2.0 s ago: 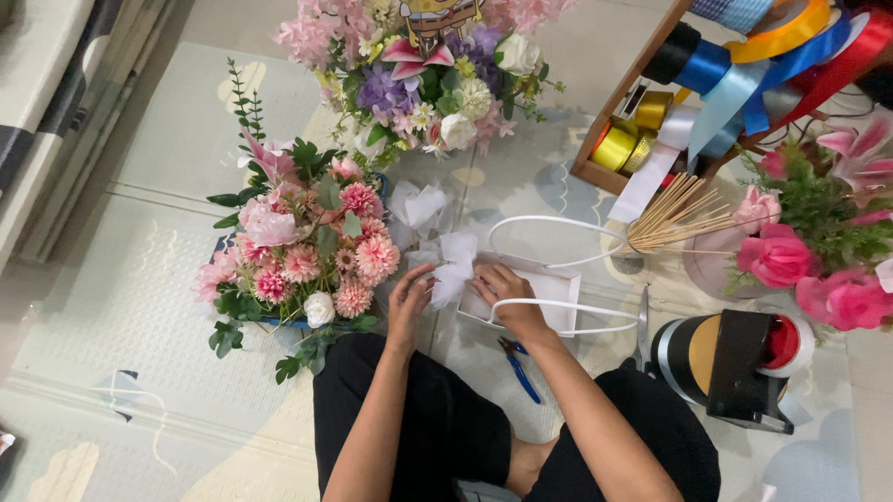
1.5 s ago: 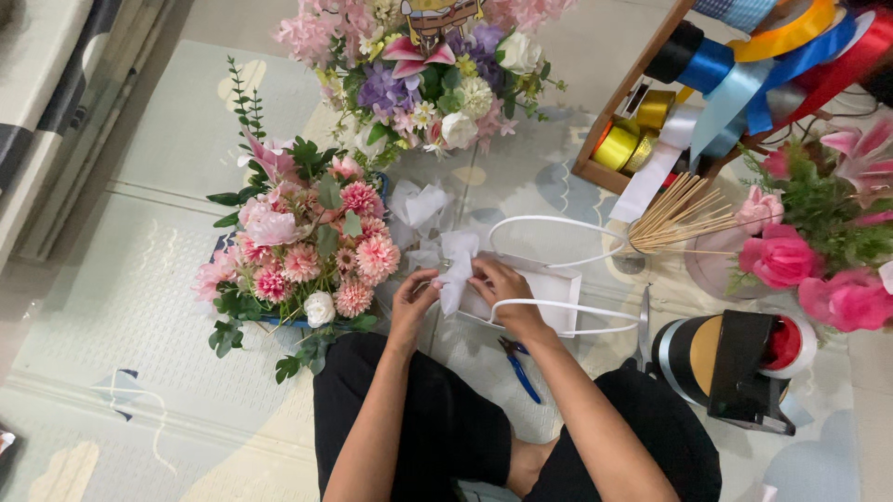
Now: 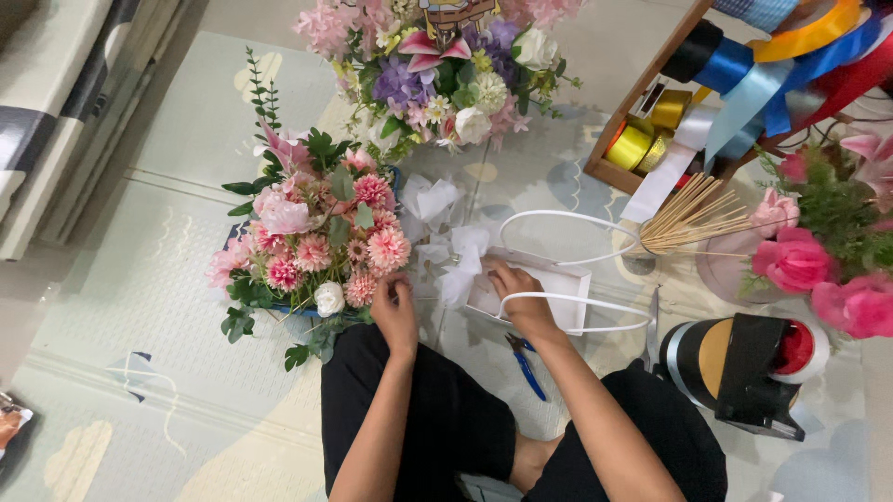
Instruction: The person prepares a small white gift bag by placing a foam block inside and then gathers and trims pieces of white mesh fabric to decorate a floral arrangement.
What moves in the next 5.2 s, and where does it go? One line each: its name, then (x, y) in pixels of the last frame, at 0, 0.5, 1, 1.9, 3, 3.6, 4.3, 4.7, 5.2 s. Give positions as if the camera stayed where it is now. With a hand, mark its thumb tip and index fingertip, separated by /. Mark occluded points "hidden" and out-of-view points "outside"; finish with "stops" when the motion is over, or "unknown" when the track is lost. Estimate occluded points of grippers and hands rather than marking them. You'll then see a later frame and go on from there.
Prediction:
white mesh fabric tuft: (433, 252) (433, 252) (433, 252) (431, 252) (426, 256) (412, 247) (439, 229) (449, 248) (459, 253)
left hand: (398, 286)/(403, 279) (405, 295)/(411, 286) (440, 283)/(440, 274) (438, 281)/(437, 272) (429, 290)/(428, 274) (445, 278)/(437, 273) (477, 255)/(470, 248) (488, 263)/(469, 249) (490, 287)/(470, 219)
right hand: (491, 277)/(489, 269) (527, 305)/(513, 292) (523, 307)/(513, 299) (525, 309)/(515, 302) (524, 317)/(507, 308) (499, 285)/(496, 278) (471, 268)/(472, 255) (480, 279)/(474, 271) (486, 283)/(480, 278)

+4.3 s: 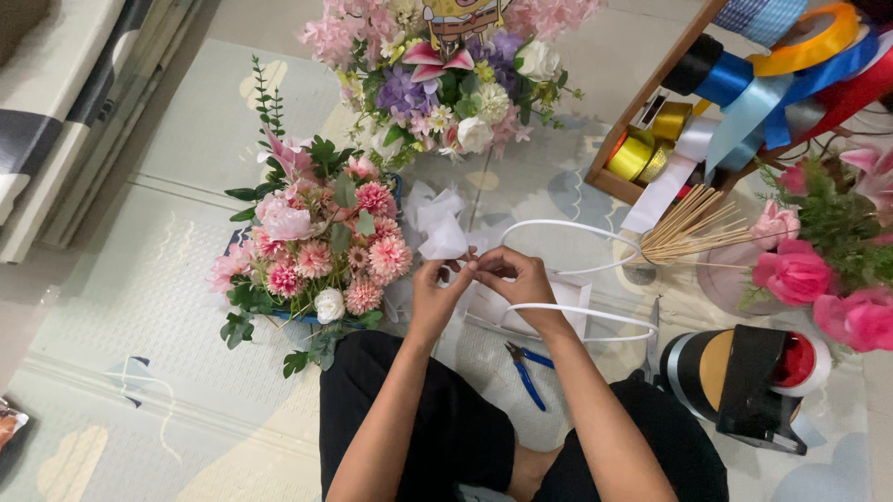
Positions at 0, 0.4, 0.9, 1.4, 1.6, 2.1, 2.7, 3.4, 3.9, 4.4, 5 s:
white mesh fabric tuft: (442, 237) (452, 257) (462, 262) (461, 264) (464, 271) (465, 279) (459, 282) (458, 288) (460, 283) stops
left hand: (480, 264)/(472, 256) (490, 271)/(471, 257) (492, 296)/(473, 228) (485, 275)/(474, 226) (490, 279)/(488, 233) (461, 303)/(463, 258) (446, 291)/(430, 261) (433, 288)/(446, 282) (457, 301)/(452, 293) (452, 302)/(444, 306) (455, 304)/(444, 307)
right hand: (473, 276)/(474, 264) (482, 288)/(476, 279) (488, 292)/(482, 287) (487, 292)/(482, 286) (486, 294)/(482, 288) (490, 297)/(490, 290) (479, 305)/(478, 299) (476, 309)/(475, 306) (478, 311)/(479, 308) stops

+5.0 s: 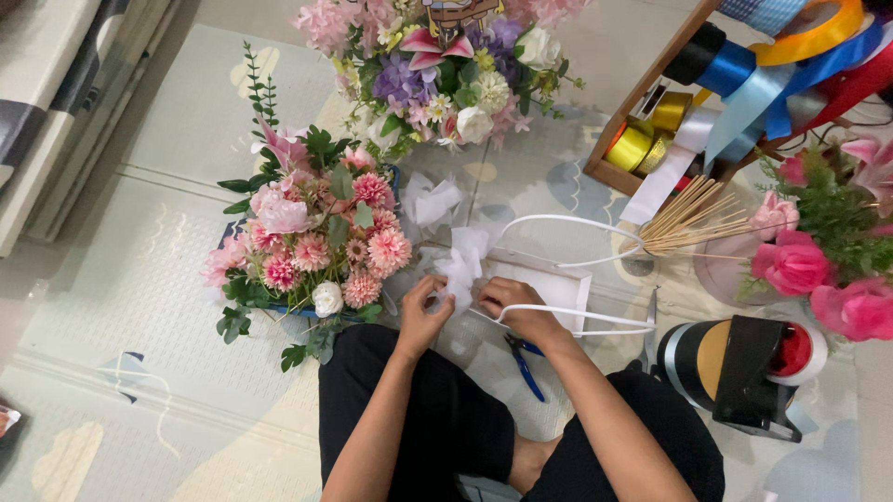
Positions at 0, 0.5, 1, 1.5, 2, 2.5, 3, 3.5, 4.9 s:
white mesh fabric tuft: (459, 273) (459, 272) (459, 273) (458, 274) (468, 262) (477, 257) (463, 257) (460, 263) (454, 278)
left hand: (454, 297)/(443, 300) (453, 296)/(446, 300) (453, 298)/(445, 301) (452, 295)/(447, 299) (473, 274)/(473, 241) (471, 270)/(481, 237) (466, 265)/(443, 231) (451, 257)/(439, 232) (430, 277)/(424, 248)
right hand: (480, 304)/(482, 302) (487, 282)/(487, 279) (487, 274)/(479, 265) (480, 274)/(480, 267) (482, 277)/(481, 271) (487, 282)/(485, 281) (479, 278)/(479, 275) (477, 279)/(479, 276) (482, 280)/(487, 276)

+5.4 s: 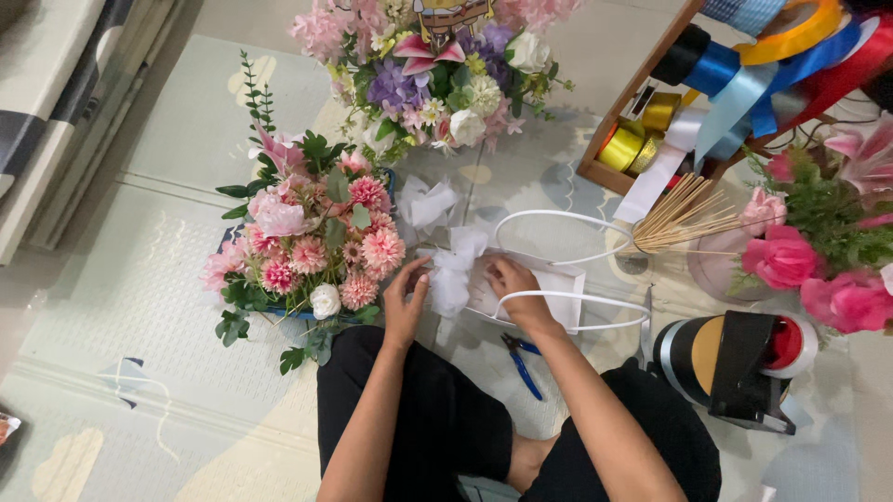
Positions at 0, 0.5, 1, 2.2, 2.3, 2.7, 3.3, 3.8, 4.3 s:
left hand: (425, 275)/(427, 256) (407, 280)/(415, 270) (507, 349)/(499, 335) (485, 306)/(478, 280) (485, 305)/(477, 283) (432, 283)/(435, 275) (430, 254)/(422, 237) (431, 252)/(432, 236) (448, 264)/(435, 268)
right hand: (487, 275)/(488, 265) (572, 363)/(560, 360) (582, 274)/(582, 259) (547, 338)/(554, 314) (549, 335)/(557, 310) (555, 346)/(559, 315) (584, 321)/(585, 319) (591, 329)/(593, 326) (541, 369)/(533, 352)

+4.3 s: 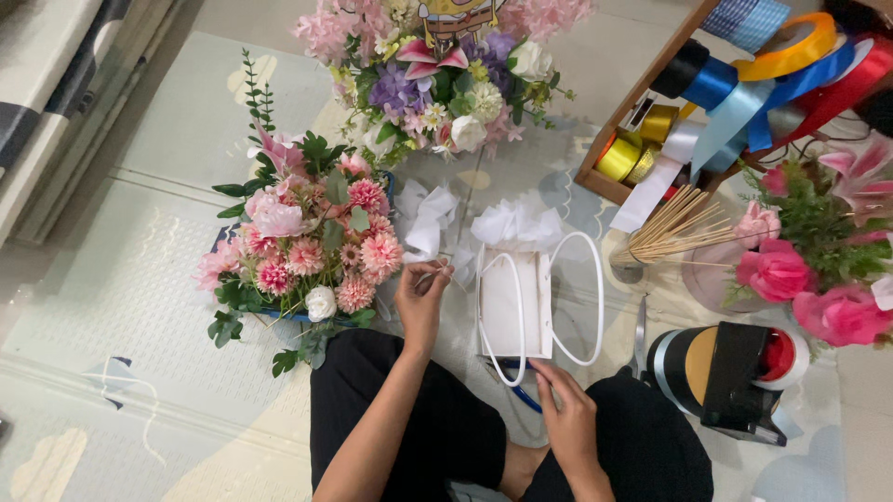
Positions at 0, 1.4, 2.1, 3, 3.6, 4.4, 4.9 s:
white mesh fabric tuft: (423, 237) (476, 221) (474, 231) (475, 229) (478, 232) (481, 239) (488, 245)
left hand: (447, 271)/(434, 275) (485, 250)/(480, 247) (482, 271)/(477, 262) (480, 270)/(478, 256) (481, 273)/(474, 258) (486, 276)/(465, 258) (457, 285)/(441, 271)
right hand: (538, 379)/(531, 361) (486, 258)/(485, 251) (486, 261)/(488, 258) (490, 271)/(493, 270) (491, 272)/(493, 271) (492, 274)/(494, 274) (493, 280)/(494, 272)

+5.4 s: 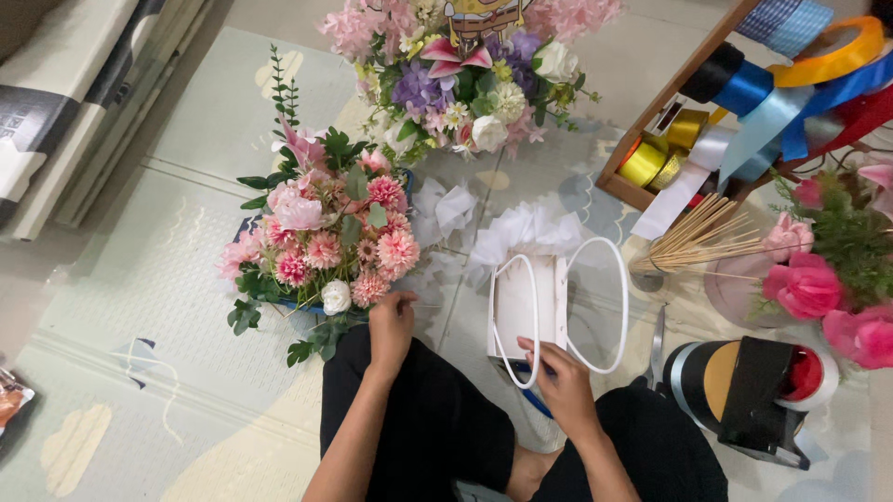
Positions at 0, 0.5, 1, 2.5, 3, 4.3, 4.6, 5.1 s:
white mesh fabric tuft: hidden hidden hidden (464, 252) (446, 266) (495, 258) (501, 255) (486, 267)
left hand: (405, 309)/(417, 298) (429, 311)/(442, 308) (430, 313)/(444, 306) (452, 263)/(452, 275) (442, 279)/(447, 285) (494, 283)/(471, 263) (503, 285)/(493, 281) (507, 279)/(498, 273)
right hand: (529, 356)/(520, 341) (559, 351)/(575, 348) (581, 354)/(583, 355) (610, 375)/(613, 372) (561, 387)/(550, 365) (526, 288)/(521, 281) (523, 287)/(516, 280) (517, 295)/(502, 284)

